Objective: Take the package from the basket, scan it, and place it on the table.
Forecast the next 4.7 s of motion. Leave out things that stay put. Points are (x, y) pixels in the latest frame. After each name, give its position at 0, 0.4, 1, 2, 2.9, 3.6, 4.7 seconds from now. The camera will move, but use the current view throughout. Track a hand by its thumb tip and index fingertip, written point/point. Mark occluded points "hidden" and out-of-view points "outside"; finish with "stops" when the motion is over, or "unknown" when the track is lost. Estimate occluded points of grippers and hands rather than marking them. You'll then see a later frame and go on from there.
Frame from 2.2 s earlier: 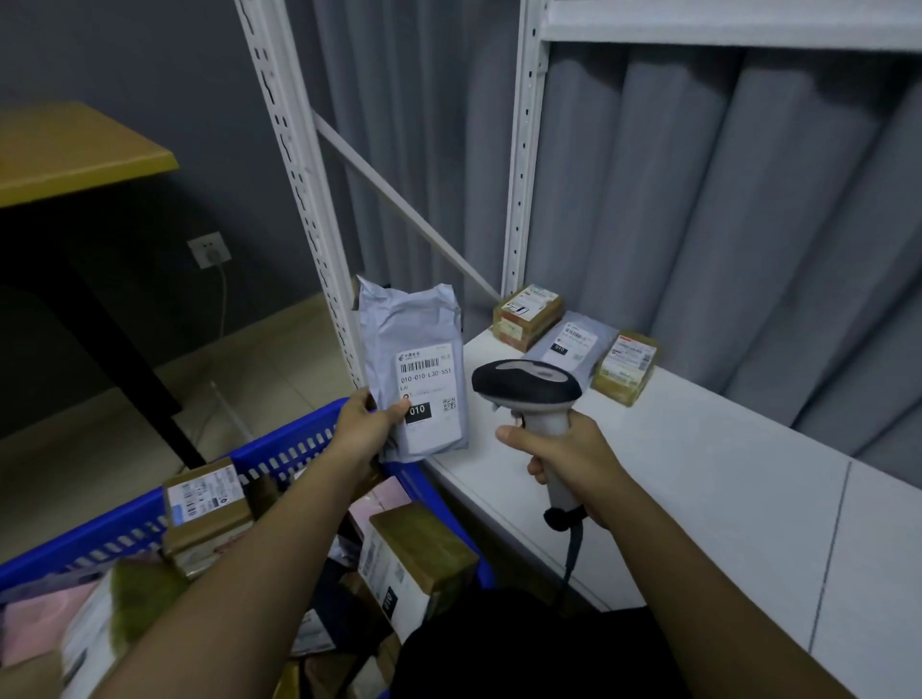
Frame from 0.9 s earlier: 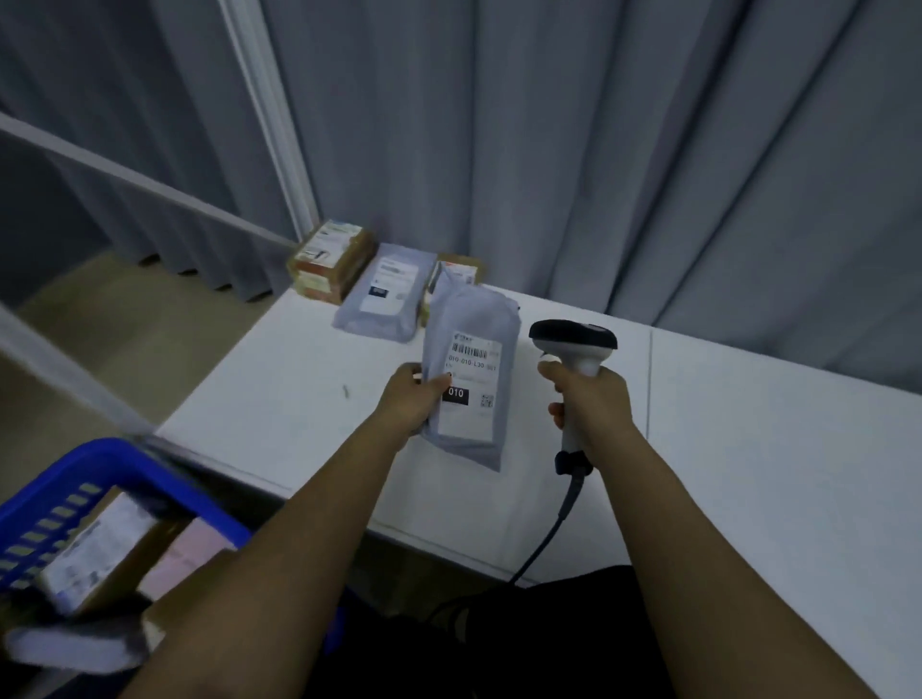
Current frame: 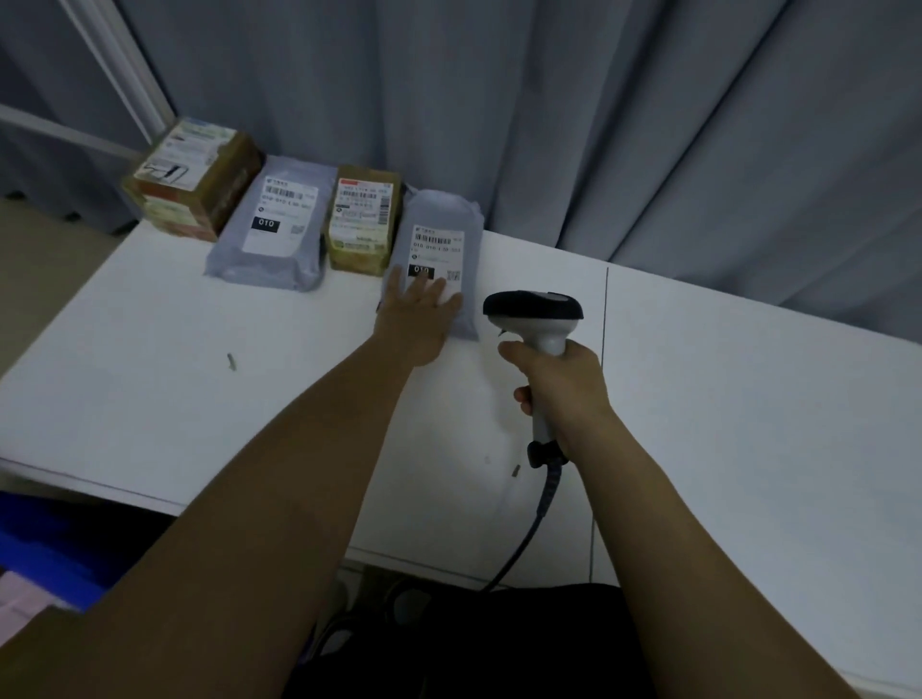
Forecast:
handheld barcode scanner: (537, 329) (532, 322) (208, 391) outside outside outside (638, 436)
yellow-taped box with 010 label: outside outside outside outside outside outside (473, 428)
left hand: (442, 321)/(455, 282) (422, 325)/(431, 278) (130, 440)/(132, 388) outside outside outside (449, 398)/(435, 404)
right hand: (504, 344)/(516, 354) (498, 338)/(511, 350) (181, 427)/(206, 440) outside outside outside (578, 449)/(592, 455)

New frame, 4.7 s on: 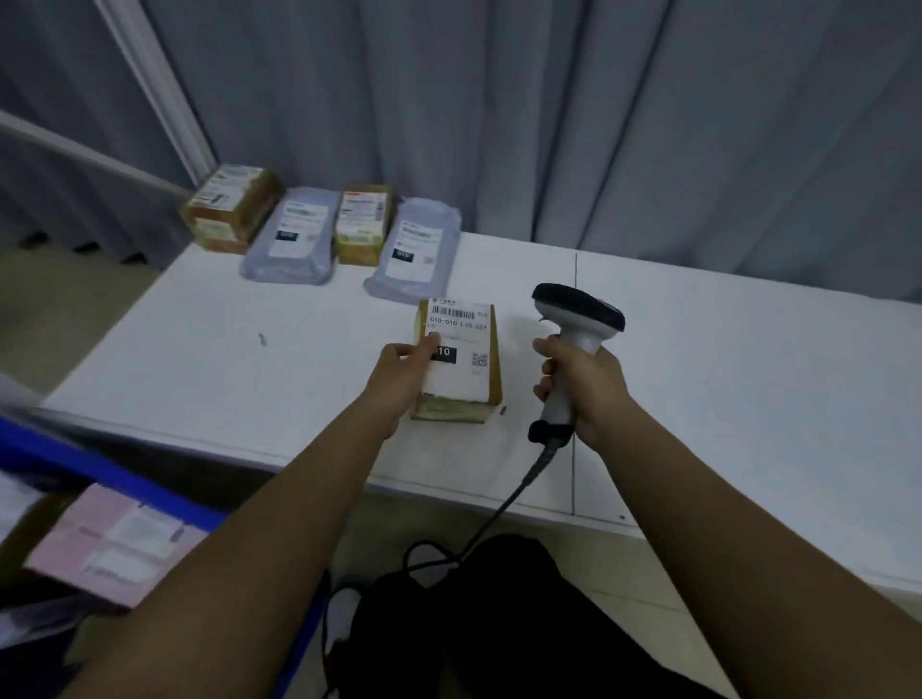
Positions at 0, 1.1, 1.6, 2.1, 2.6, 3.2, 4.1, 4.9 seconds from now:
handheld barcode scanner: (576, 329) (557, 265) (498, 283) outside outside outside outside outside
yellow-taped box with 010 label: (457, 359) (482, 235) stops
left hand: (434, 331)/(426, 350) (490, 262)/(489, 223) (403, 307)/(402, 261) outside outside outside outside outside
right hand: (533, 347)/(543, 349) (525, 281)/(532, 282) (464, 304)/(470, 307) outside outside outside outside outside

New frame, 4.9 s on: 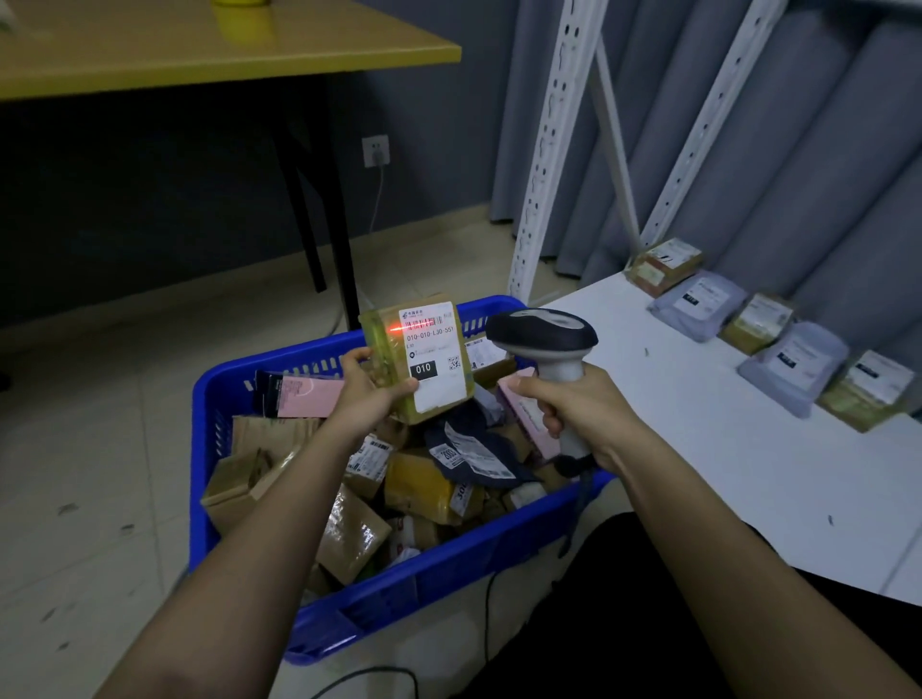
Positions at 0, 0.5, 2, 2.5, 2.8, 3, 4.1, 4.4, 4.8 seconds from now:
handheld barcode scanner: (549, 355) (621, 337) (720, 324) (718, 326) (717, 327) (717, 328) (630, 340) (636, 362) (661, 361)
thick yellow-green taped box: (419, 359) (475, 342) (621, 318) (624, 293) (622, 278) stops
slim brown cardboard box: hidden hidden hidden hidden hidden hidden (533, 487) (531, 461) (533, 457)
left hand: (418, 386)/(375, 350) (465, 363)/(424, 327) (650, 353)/(621, 336) (617, 312)/(614, 300) (613, 299)/(613, 285) (610, 296)/(613, 281) (549, 435)/(548, 427) (575, 470)/(561, 465) (570, 471)/(556, 464)
right hand: (509, 380)/(530, 392) (578, 353)/(595, 360) (692, 324)/(696, 332) (693, 327)/(698, 334) (692, 328)/(696, 334) (690, 328)/(695, 335) (615, 358)/(621, 362) (624, 381)/(633, 382) (646, 380)/(653, 380)

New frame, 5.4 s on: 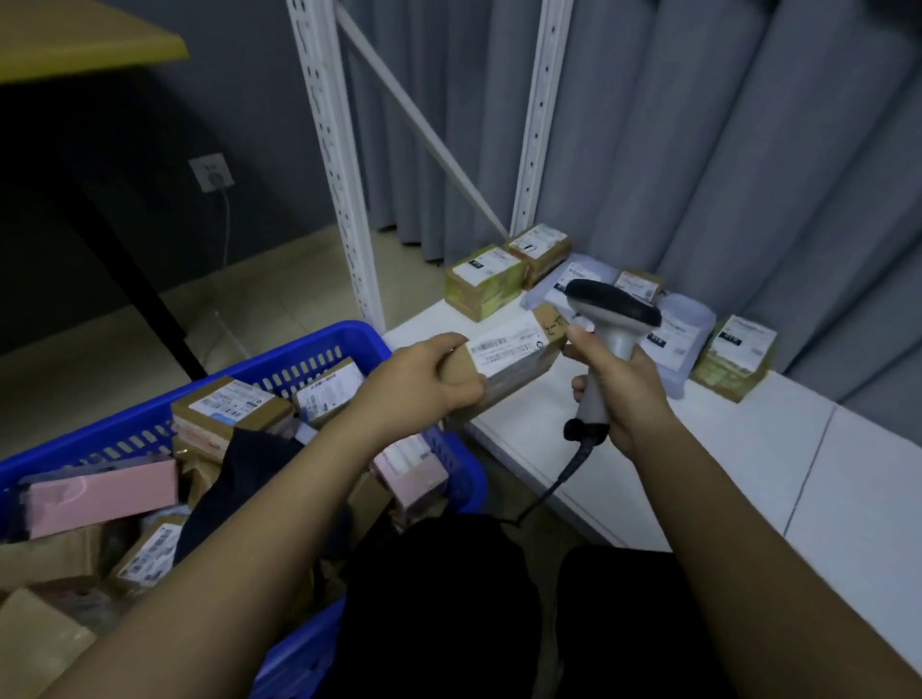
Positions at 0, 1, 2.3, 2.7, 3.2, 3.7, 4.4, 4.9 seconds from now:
handheld barcode scanner: (612, 326) (684, 318) (635, 350) (662, 342) (649, 353) (593, 337) (555, 336) (496, 338)
slim brown cardboard box: (503, 360) (568, 354) (513, 332) (519, 340) (525, 350) (460, 330) (435, 321) (429, 322)
left hand: (481, 381)/(470, 336) (540, 369)/(531, 322) (497, 357)/(473, 324) (504, 358)/(484, 333) (505, 340)/(479, 341) (445, 341)/(436, 323) (442, 355)/(436, 329) (410, 379)/(405, 352)
right hand: (570, 326)/(575, 334) (631, 330)/(643, 331) (599, 370)/(613, 383) (625, 356)/(638, 365) (617, 364)/(624, 372) (563, 347)/(568, 356) (527, 348)/(531, 358) (473, 357)/(482, 362)

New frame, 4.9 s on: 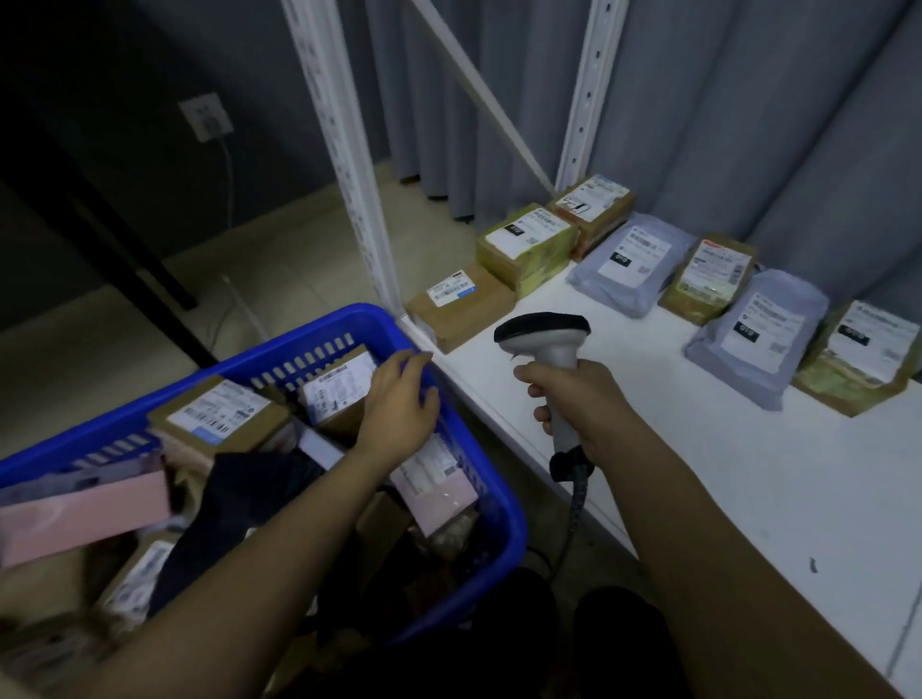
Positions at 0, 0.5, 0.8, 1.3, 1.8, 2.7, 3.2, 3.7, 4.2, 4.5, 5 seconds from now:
handheld barcode scanner: (547, 346) (539, 380) (540, 373) (527, 378) (522, 394) (549, 395) (553, 368) (552, 359) (524, 365) (536, 380) (531, 400)
pink printed box: (431, 478) (429, 463) (431, 469) (419, 507) (410, 531) (431, 468) (428, 487) (444, 431) (408, 421) (358, 384) (359, 386)
left hand: (433, 385)/(428, 349) (433, 462)/(390, 407) (436, 465)/(383, 396) (414, 472)/(378, 453) (416, 518)/(365, 456) (405, 510)/(356, 432) (403, 495)/(377, 466) (452, 461)/(433, 430) (431, 418)/(429, 387) (384, 386)/(382, 370) (374, 391)/(378, 377)
right hand: (515, 371)/(526, 378) (515, 409)/(526, 416) (515, 401)/(526, 407) (502, 404)/(516, 408) (503, 425)/(515, 431) (517, 435)/(524, 421) (510, 413)/(516, 387) (490, 416)/(504, 378) (483, 418)/(489, 395) (508, 417)/(521, 407) (496, 452)/(520, 444)

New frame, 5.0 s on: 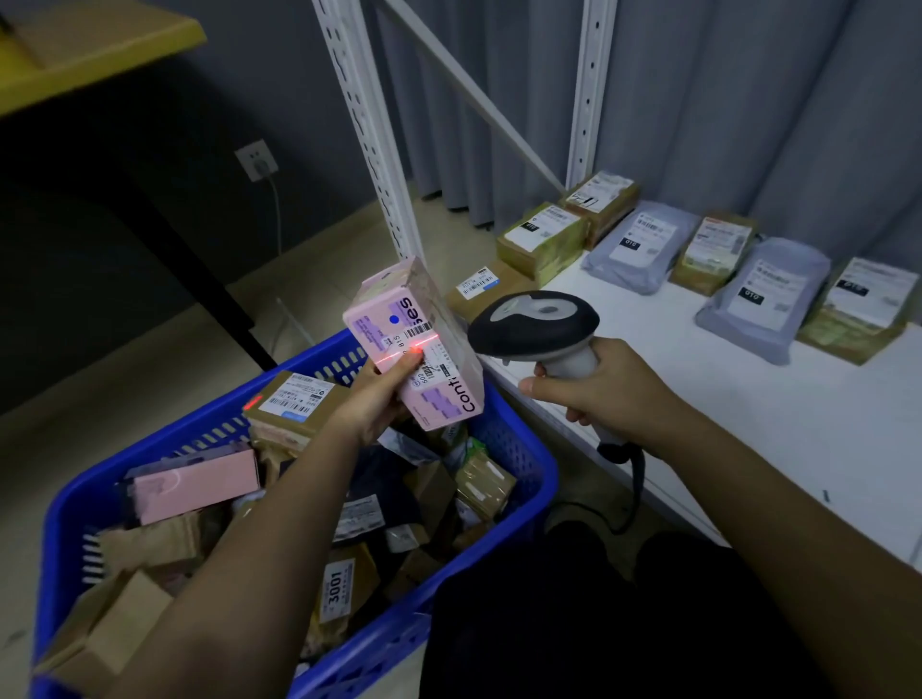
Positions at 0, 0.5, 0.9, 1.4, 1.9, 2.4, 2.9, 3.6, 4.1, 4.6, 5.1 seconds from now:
handheld barcode scanner: (545, 342) (549, 341) (615, 303) (727, 327) (717, 324) (715, 324) (697, 319) (523, 339) (465, 362) (461, 362) (522, 292)
pink printed box: (413, 344) (412, 347) (454, 315) (607, 318) (611, 324) (602, 278) (597, 262) (549, 283) stops
brown box with white and blue label: (297, 405) (297, 405) (297, 405) (297, 405) (297, 405) (297, 405) (297, 405) (297, 405) (301, 400) (330, 394) (437, 353)
left hand: (422, 358)/(423, 351) (421, 361)/(423, 352) (470, 323)/(432, 315) (619, 323)/(568, 316) (596, 354)/(597, 322) (585, 322)/(589, 283) (577, 323)/(583, 277) (411, 411)/(387, 374) (326, 403)/(278, 407) (336, 416)/(292, 402) (421, 374)/(398, 337)
right hand: (521, 383)/(539, 377) (527, 381)/(547, 384) (584, 328)/(592, 337) (688, 336)/(695, 348) (680, 333)/(685, 345) (680, 332)/(684, 343) (662, 330)/(666, 341) (511, 362)/(520, 369) (458, 385)/(468, 385) (451, 386)/(461, 386) (488, 306)/(500, 303)

